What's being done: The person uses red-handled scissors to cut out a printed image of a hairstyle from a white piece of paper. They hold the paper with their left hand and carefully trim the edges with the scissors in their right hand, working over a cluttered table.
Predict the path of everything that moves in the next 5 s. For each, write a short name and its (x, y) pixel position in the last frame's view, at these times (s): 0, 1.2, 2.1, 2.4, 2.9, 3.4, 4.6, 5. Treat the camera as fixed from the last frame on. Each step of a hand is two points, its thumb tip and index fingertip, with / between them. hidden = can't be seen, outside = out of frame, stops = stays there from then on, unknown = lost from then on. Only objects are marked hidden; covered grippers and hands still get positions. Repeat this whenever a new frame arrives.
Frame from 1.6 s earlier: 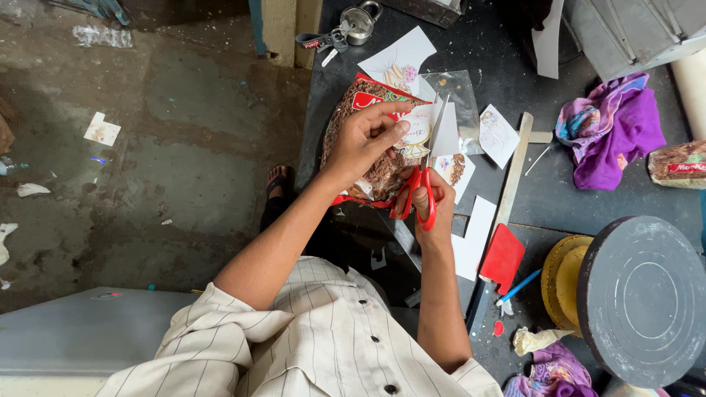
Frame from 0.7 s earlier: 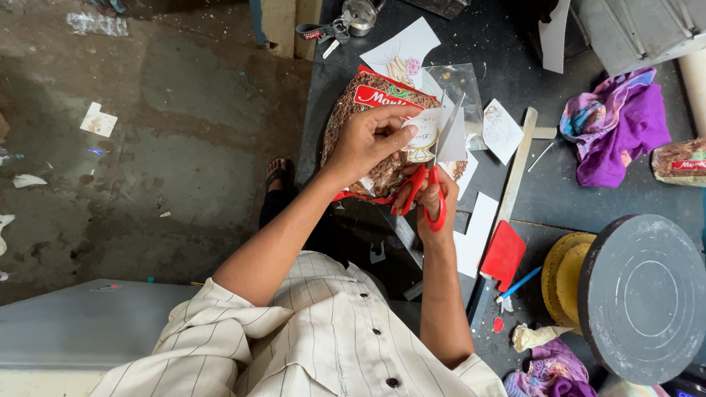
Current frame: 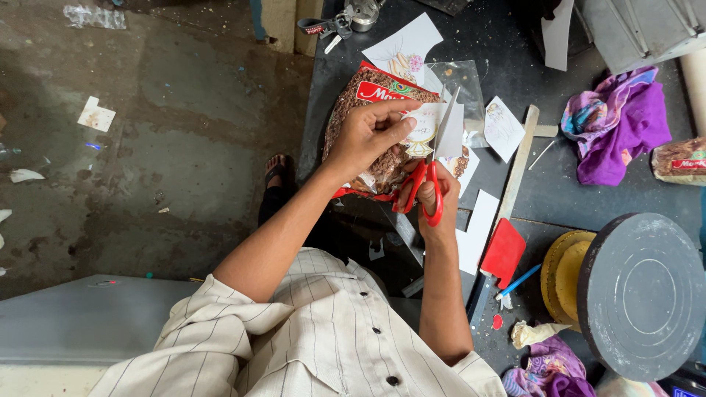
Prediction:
paper with printed ring design: (426, 126) (415, 122) (408, 124) (408, 128) (412, 128) (412, 128) (423, 141) (426, 145)
left hand: (412, 127)/(420, 104) (403, 110)/(408, 100) (408, 122)/(410, 100) (411, 128)/(412, 106) (414, 128)/(415, 107) (414, 127)/(417, 106) (414, 135)/(412, 132) (414, 144)/(404, 146)
right hand: (427, 186)/(408, 170) (417, 190)/(402, 172) (420, 191)/(397, 174) (424, 190)/(399, 173) (425, 193)/(400, 171) (416, 191)/(401, 168) (437, 198)/(427, 142) (440, 197)/(421, 149)

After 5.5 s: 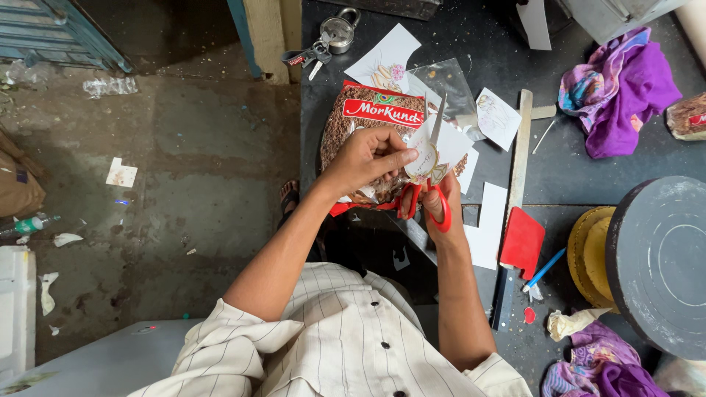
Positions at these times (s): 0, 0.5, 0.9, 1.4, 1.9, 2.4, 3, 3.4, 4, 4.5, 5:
red-handled scissors: (428, 176) (427, 174) (420, 172) (421, 174) (418, 174) (418, 175) (419, 173) (417, 169) (414, 170) (410, 172) (407, 171)
paper with printed ring design: (422, 154) (416, 150) (404, 148) (402, 152) (400, 150) (401, 152) (404, 154) (403, 152) (400, 150) (392, 151) (388, 149)
left hand: (412, 158)/(404, 161) (404, 145)/(401, 146) (397, 135)/(399, 133) (397, 140)/(401, 135) (399, 139)/(401, 134) (399, 145)/(399, 142) (401, 146)/(399, 146) (397, 143)/(396, 142) (396, 138)/(393, 126) (397, 146)/(401, 129) (393, 143)/(398, 125)
right hand: (434, 197)/(418, 159) (425, 198)/(418, 158) (420, 199)/(411, 163) (419, 198)/(405, 171) (419, 200)/(406, 167) (415, 196)/(401, 176) (416, 194)/(400, 191) (419, 192)/(402, 175) (407, 192)/(409, 158) (408, 187)/(411, 156) (401, 190)/(409, 149)

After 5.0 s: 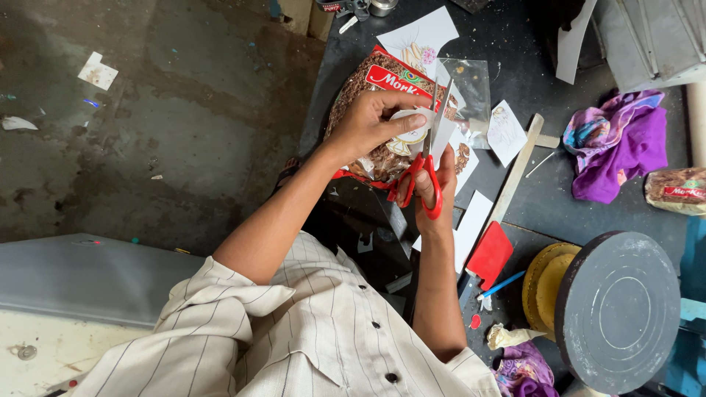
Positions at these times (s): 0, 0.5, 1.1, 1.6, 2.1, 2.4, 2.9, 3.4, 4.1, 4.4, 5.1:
paper with printed ring design: (413, 127) (410, 123) (411, 121) (416, 114) (416, 116) (412, 114) (412, 112) (420, 124) (422, 135) (424, 133) (415, 127)
left hand: (421, 122)/(430, 104) (420, 114)/(411, 85) (422, 119)/(412, 74) (420, 119)/(417, 90) (420, 122)/(419, 95) (416, 114)/(412, 79) (416, 111)/(415, 89) (422, 125)/(416, 107) (425, 129)/(414, 113) (427, 132)/(412, 118) (422, 115)/(418, 104)
right hand: (418, 175)/(430, 133) (414, 178)/(429, 136) (418, 181)/(432, 139) (425, 179)/(430, 137) (427, 178)/(429, 137) (424, 183)/(427, 143) (425, 185)/(426, 140) (440, 185)/(433, 134) (441, 185)/(436, 134) (440, 184)/(436, 136) (430, 184)/(420, 163)

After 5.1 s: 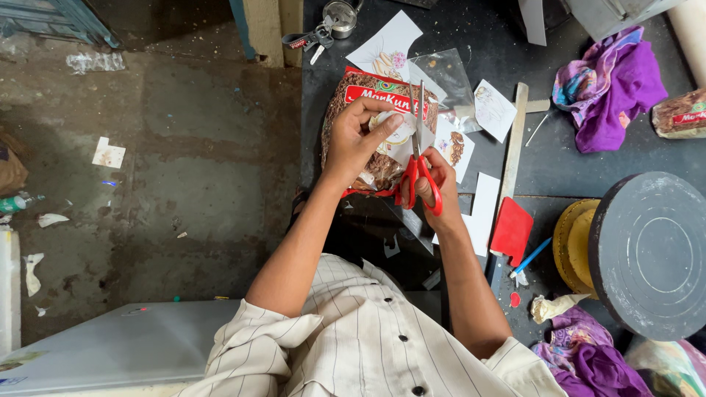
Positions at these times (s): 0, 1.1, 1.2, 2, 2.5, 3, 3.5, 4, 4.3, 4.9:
left hand: (398, 119)/(393, 109) (403, 126)/(392, 116) (405, 128)/(392, 116) (402, 120)/(391, 110) (402, 122)/(391, 111) (401, 126)/(380, 89) (399, 125)/(390, 105) (396, 125)/(386, 98) (401, 129)/(393, 105) (398, 125)/(382, 102)
right hand: (421, 183)/(409, 164) (431, 187)/(410, 147) (428, 182)/(412, 157) (426, 188)/(407, 142) (423, 187)/(412, 157) (427, 186)/(414, 166) (434, 188)/(410, 161) (429, 191)/(406, 169) (432, 188)/(406, 169) (434, 191)/(401, 157)

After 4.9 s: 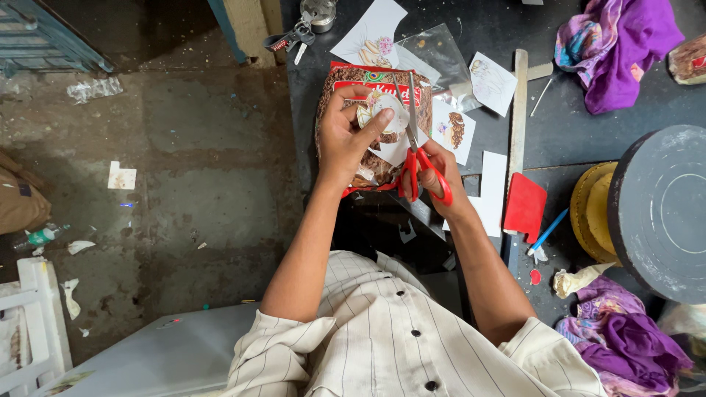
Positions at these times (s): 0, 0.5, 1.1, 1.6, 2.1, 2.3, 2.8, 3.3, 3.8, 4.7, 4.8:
red-handled scissors: (415, 148) (412, 149) (414, 148) (416, 149) (433, 141) (435, 138) (431, 137) (431, 130) (444, 131) (525, 142) (525, 142)
paper with printed ring design: (387, 114) (380, 115) (383, 120) (390, 118) (398, 107) (398, 103) (409, 116) (426, 123) (425, 132) (426, 126) (428, 126)
curved white paper offcut: hidden hidden hidden hidden hidden hidden hidden hidden (419, 152) (447, 178) (447, 178)
left hand: (389, 114)/(370, 91) (386, 115)/(370, 90) (390, 119)/(373, 101) (390, 121)/(374, 101) (373, 108)/(373, 81) (367, 104)/(363, 75) (379, 110)/(371, 100) (388, 119)/(378, 109) (388, 125)/(377, 112) (388, 122)/(383, 115) (388, 123)/(383, 115)
right hand: (431, 178)/(398, 145) (423, 180)/(398, 150) (427, 177)/(398, 154) (430, 178)/(402, 146) (446, 160)/(420, 136) (447, 153)/(425, 130) (436, 148)/(422, 129) (437, 139)/(418, 124) (450, 136)/(431, 132) (517, 153)/(534, 157) (485, 163)/(497, 152)

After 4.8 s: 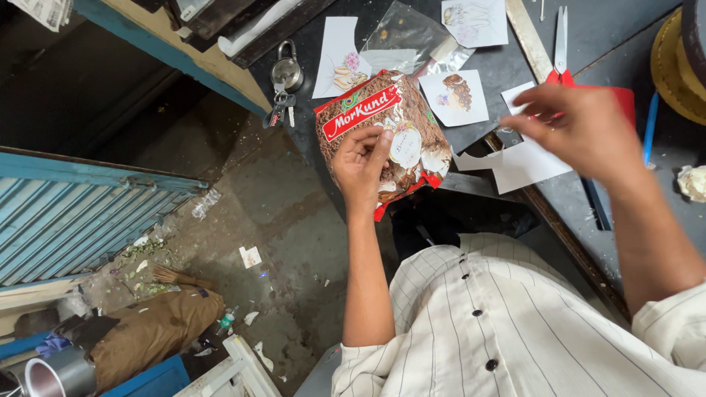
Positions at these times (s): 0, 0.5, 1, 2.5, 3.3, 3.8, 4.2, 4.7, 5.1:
red-handled scissors: (560, 73) (560, 73) (560, 73) (560, 73) (560, 73) (578, 63) (562, 57) (558, 64) (577, 74)
paper with printed ring design: (405, 146) (409, 144) (409, 139) outside stops
left hand: (387, 136)/(381, 129) (392, 136)/(387, 129) (378, 136)/(379, 123) (364, 126)/(364, 113) (373, 118)/(373, 107) (386, 120)/(386, 110) (383, 140)/(383, 130) (463, 105)/(437, 72) (473, 113)/(441, 57)
right hand: (508, 125)/(521, 103) (411, 179)/(412, 120) (419, 168)/(432, 109) (588, 61)/(667, 14) (629, 75)/(663, 55) (564, 89)/(589, 73) (545, 95)/(571, 54) (542, 102)/(574, 57) (555, 106)/(596, 66)

